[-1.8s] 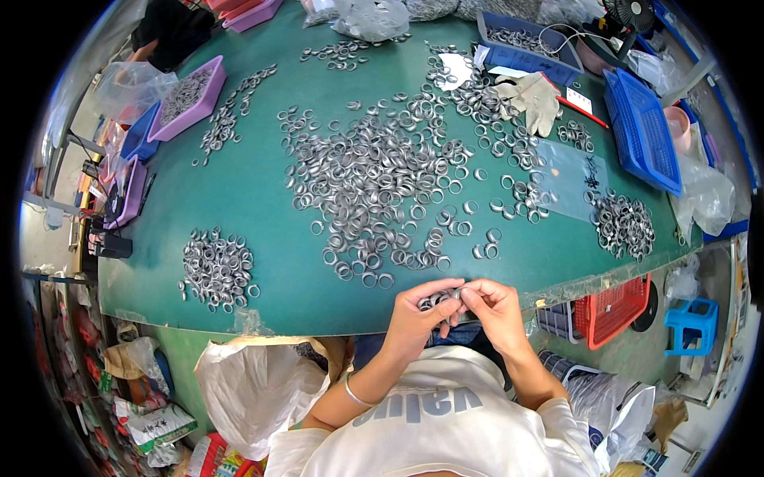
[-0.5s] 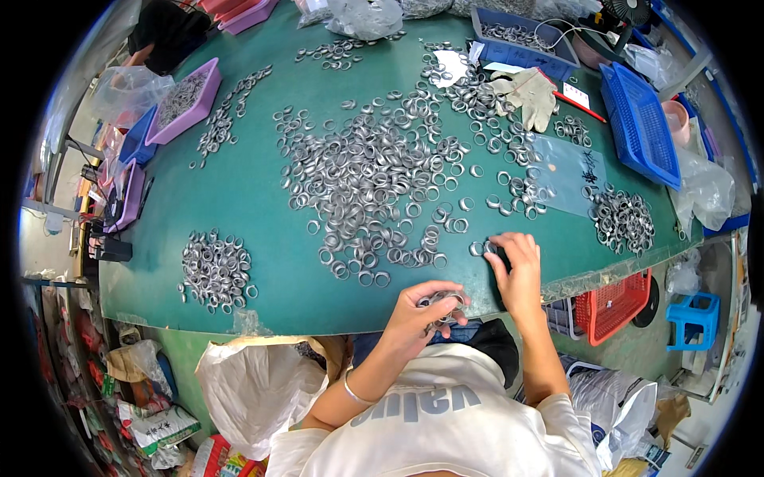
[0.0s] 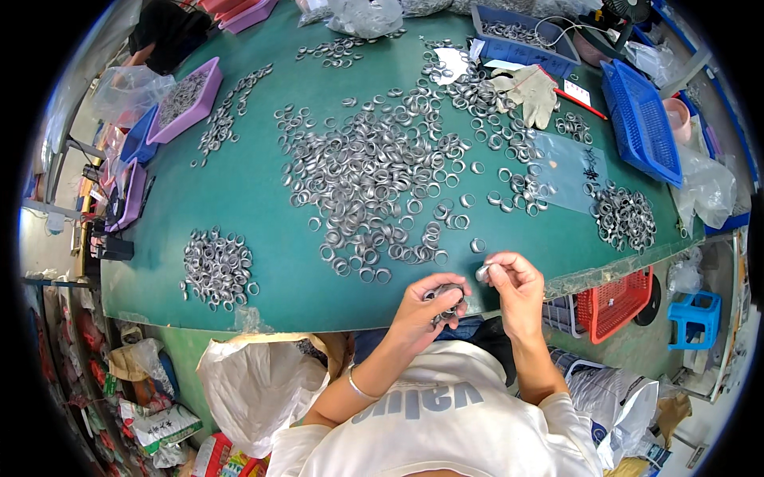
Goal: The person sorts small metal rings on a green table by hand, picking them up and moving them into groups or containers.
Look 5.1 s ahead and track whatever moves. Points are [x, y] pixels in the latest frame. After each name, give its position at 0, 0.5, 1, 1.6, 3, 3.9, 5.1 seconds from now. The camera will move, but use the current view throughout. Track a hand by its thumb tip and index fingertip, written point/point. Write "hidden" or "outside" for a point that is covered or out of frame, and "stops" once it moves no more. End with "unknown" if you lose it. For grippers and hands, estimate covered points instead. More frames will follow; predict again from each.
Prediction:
small metal ring: [483, 274] [460, 288] [459, 297] hidden hidden hidden hidden
left hand: [456, 293]/[460, 277] [458, 299]/[460, 272] [456, 306]/[461, 283] [453, 304]/[459, 282] [223, 228]/[218, 227] [222, 137]/[207, 139] [345, 133]/[350, 113]
right hand: [491, 269]/[487, 262] [471, 298]/[466, 296] [465, 306]/[470, 299] [463, 309]/[466, 300] [494, 235]/[493, 222] [366, 82]/[359, 55] [370, 142]/[364, 124]

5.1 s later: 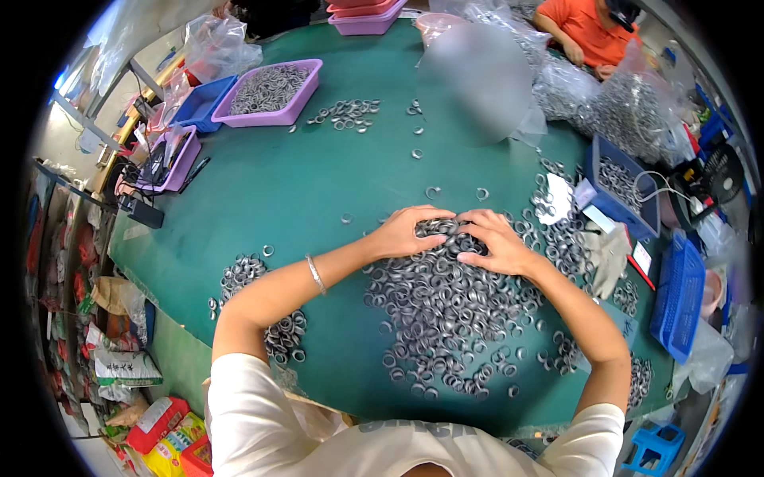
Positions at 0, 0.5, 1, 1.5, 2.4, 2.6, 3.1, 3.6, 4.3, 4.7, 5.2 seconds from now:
large pile of metal rings: [448, 298] [445, 318] [456, 309] [459, 322] stops
small metal ring: hidden hidden hidden hidden hidden [513, 390] [513, 390] [471, 414] hidden hidden hidden
left hand: [441, 241]/[452, 218] [463, 327]/[479, 292] [458, 365]/[465, 329] [479, 418]/[486, 391] [457, 417]/[472, 404] [458, 427]/[476, 410] [464, 416]/[479, 415] [463, 412]/[474, 407] [462, 417]/[474, 404] [458, 414]/[470, 403] [452, 406]/[463, 398]
right hand: [461, 261]/[460, 233] [489, 330]/[497, 311] [509, 355]/[511, 348] [492, 406]/[488, 401] [503, 400]/[499, 399] [491, 413]/[487, 407] [511, 406]/[517, 396] [474, 418]/[470, 416] [485, 407]/[488, 404] [479, 411]/[480, 409] [480, 388]/[485, 381]

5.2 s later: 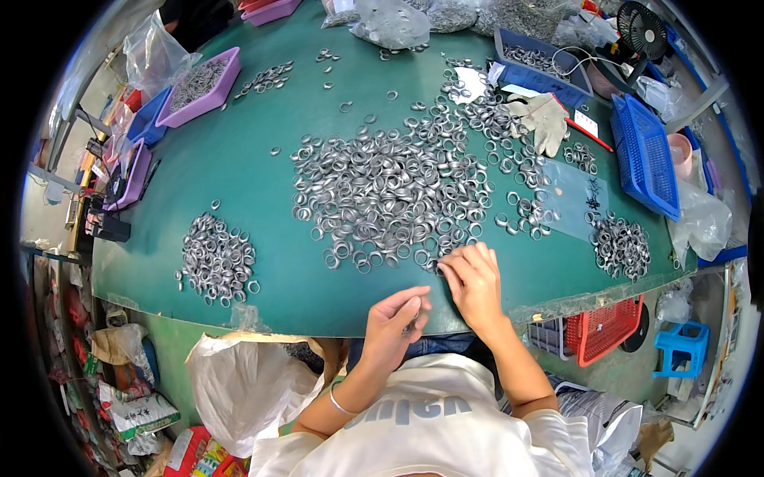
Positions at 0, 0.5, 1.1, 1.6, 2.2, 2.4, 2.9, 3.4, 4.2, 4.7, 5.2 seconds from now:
handful of metal rings: [412, 320] [413, 321] [414, 314] [415, 304] [415, 323] [413, 326] [415, 317] [409, 320] [412, 312] [413, 317] [421, 302]
left hand: [416, 295]/[428, 287] [417, 300]/[427, 290] [418, 297]/[428, 293] [424, 298]/[427, 281] [417, 305]/[425, 306] [419, 306]/[428, 300] [421, 308]/[427, 296] [414, 303]/[421, 295] [416, 298]/[422, 282] [420, 297]/[428, 292] [434, 295]/[441, 284]
right hand: [443, 271]/[445, 259] [451, 273]/[455, 264] [457, 266]/[454, 254] [436, 298]/[431, 295] [452, 266]/[452, 253] [462, 260]/[461, 255] [444, 296]/[440, 291] [451, 278]/[448, 277] [450, 274]/[443, 278] [461, 239]/[466, 230] [447, 292]/[443, 290]

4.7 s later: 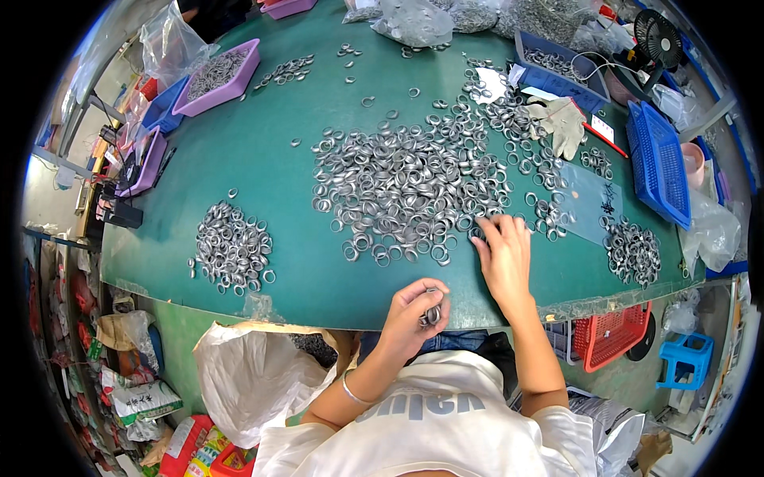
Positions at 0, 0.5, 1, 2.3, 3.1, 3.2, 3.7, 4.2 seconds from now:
handful of metal rings: [431, 312] [438, 298] [434, 302] [443, 292] [431, 292] [438, 291] [437, 294] [256, 261]
left hand: [438, 292]/[446, 288] [453, 291]/[459, 281] [432, 278]/[450, 276] [458, 292]/[462, 287] [446, 290]/[452, 277] [451, 290]/[457, 277] [445, 286]/[451, 285] [271, 250]/[265, 249]
right hand: [481, 237]/[486, 229] [465, 289]/[461, 287] [498, 246]/[498, 233] [471, 282]/[465, 286] [471, 279]/[473, 264] [461, 292]/[461, 284] [461, 291]/[456, 286] [487, 257]/[489, 238]

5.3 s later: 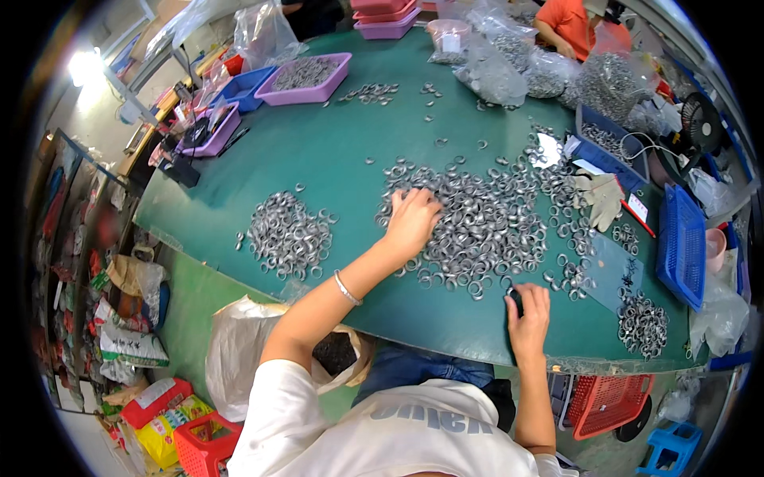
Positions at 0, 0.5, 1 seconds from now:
left hand: [435, 216]/[437, 207] [517, 223]/[514, 226] [543, 263]/[554, 239]

